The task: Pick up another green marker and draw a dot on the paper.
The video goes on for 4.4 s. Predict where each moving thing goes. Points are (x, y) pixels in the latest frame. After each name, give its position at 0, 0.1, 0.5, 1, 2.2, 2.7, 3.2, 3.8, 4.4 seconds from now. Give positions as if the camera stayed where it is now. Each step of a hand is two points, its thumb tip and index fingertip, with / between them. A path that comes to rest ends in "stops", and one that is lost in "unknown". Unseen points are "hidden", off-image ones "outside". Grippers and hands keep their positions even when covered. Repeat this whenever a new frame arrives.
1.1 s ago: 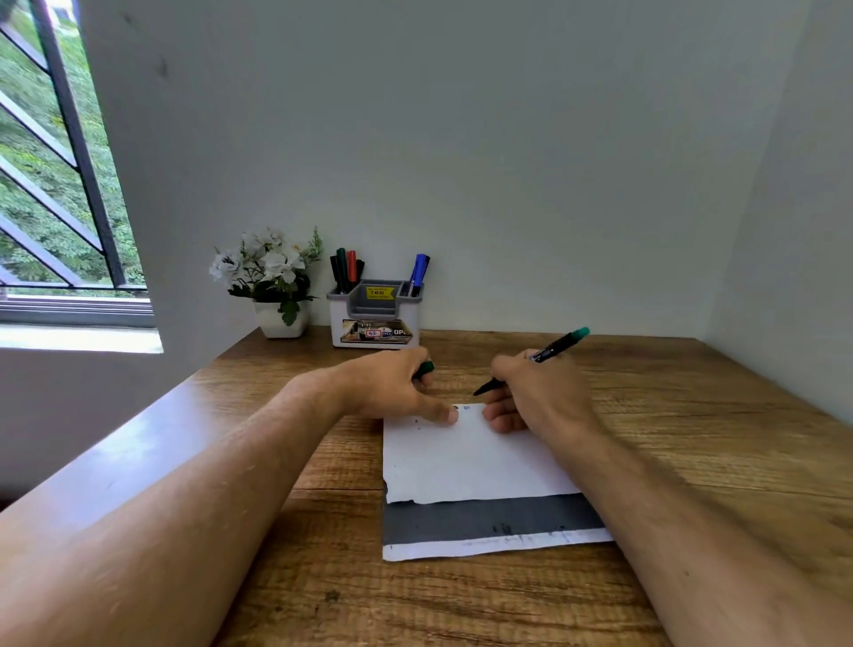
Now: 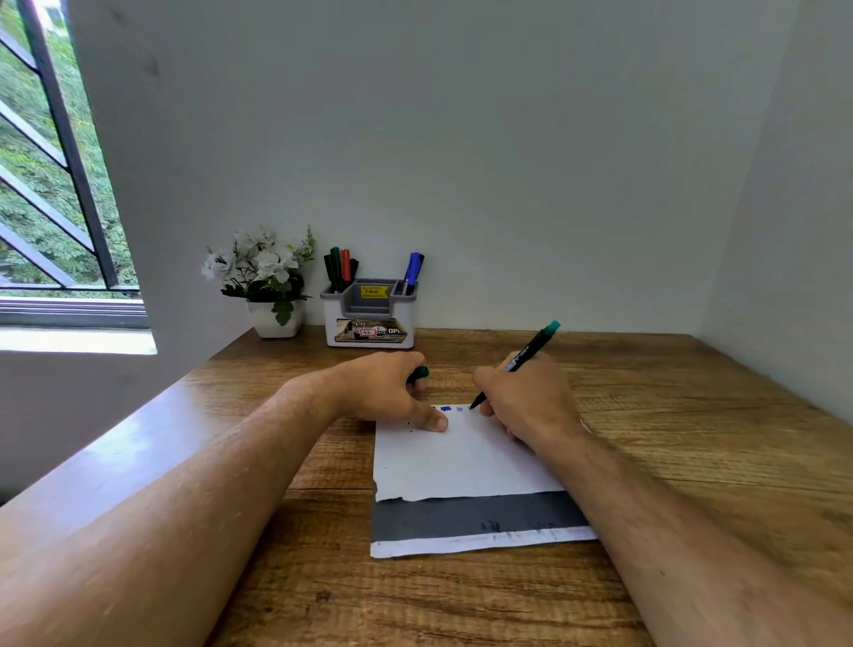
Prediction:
green marker with black barrel: (516, 364) (518, 364) (517, 364) (516, 363) (517, 361) (524, 346) (537, 331) (532, 328) (515, 324)
green marker cap: (417, 374) (417, 374) (418, 375) (417, 373) (417, 374) (413, 370) (426, 336) stops
left hand: (450, 423)/(425, 392) (450, 422)/(425, 392) (451, 422)/(426, 393) (451, 421)/(426, 393) (450, 421)/(427, 393) (453, 384)/(427, 384) (445, 345)/(451, 340) (447, 352)/(449, 339) (449, 348)/(456, 340)
right hand: (483, 374)/(486, 389) (484, 374)/(486, 388) (484, 372)/(485, 386) (486, 372)/(486, 387) (484, 371)/(487, 385) (488, 352)/(489, 362) (506, 324)/(503, 327) (505, 319)/(505, 330) (489, 317)/(485, 322)

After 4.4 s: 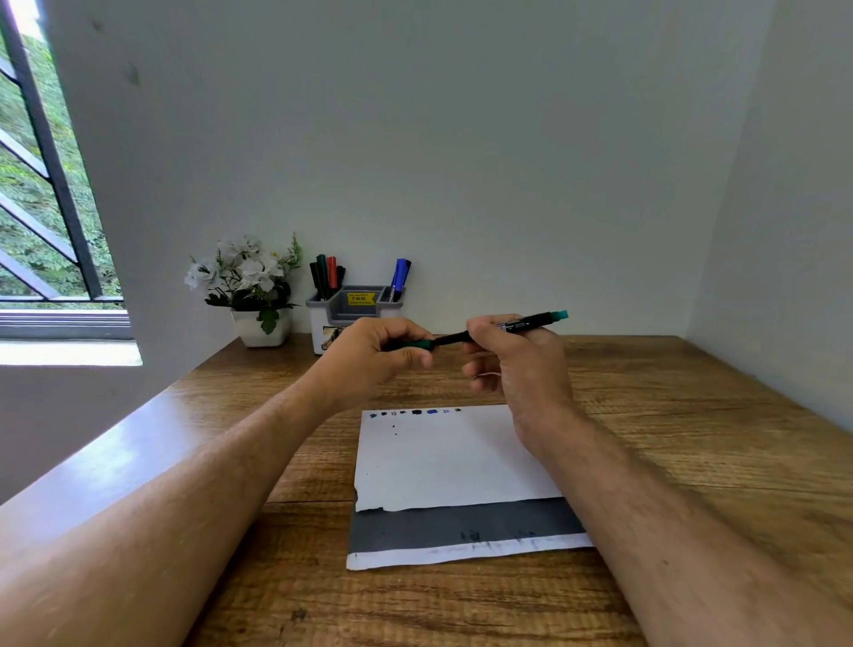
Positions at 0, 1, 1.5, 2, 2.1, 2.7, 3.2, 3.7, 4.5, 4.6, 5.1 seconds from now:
green marker with black barrel: (498, 330) (465, 333) (451, 355) (457, 355) (455, 354) (444, 333) (379, 313) (315, 246) (322, 265) (325, 274) (325, 274)
green marker cap: (413, 344) (409, 332) (422, 355) (432, 354) (430, 353) (403, 311) (340, 280) (301, 206) (321, 247) (325, 262) (325, 262)
left hand: (434, 355)/(440, 346) (403, 307)/(409, 350) (418, 340)/(408, 365) (427, 338)/(422, 362) (426, 340)/(421, 363) (409, 307)/(419, 312) (358, 292)/(355, 270) (309, 226)/(308, 202) (328, 270)/(320, 264) (327, 280)/(319, 274) (325, 280)/(324, 275)
right hand: (472, 323)/(469, 327) (476, 328)/(473, 327) (453, 352)/(450, 354) (459, 353)/(456, 353) (458, 354)/(455, 354) (457, 334)/(453, 330) (438, 358)/(449, 372) (422, 370)/(440, 384) (425, 364)/(454, 393) (424, 365)/(452, 393) (440, 366)/(465, 389)

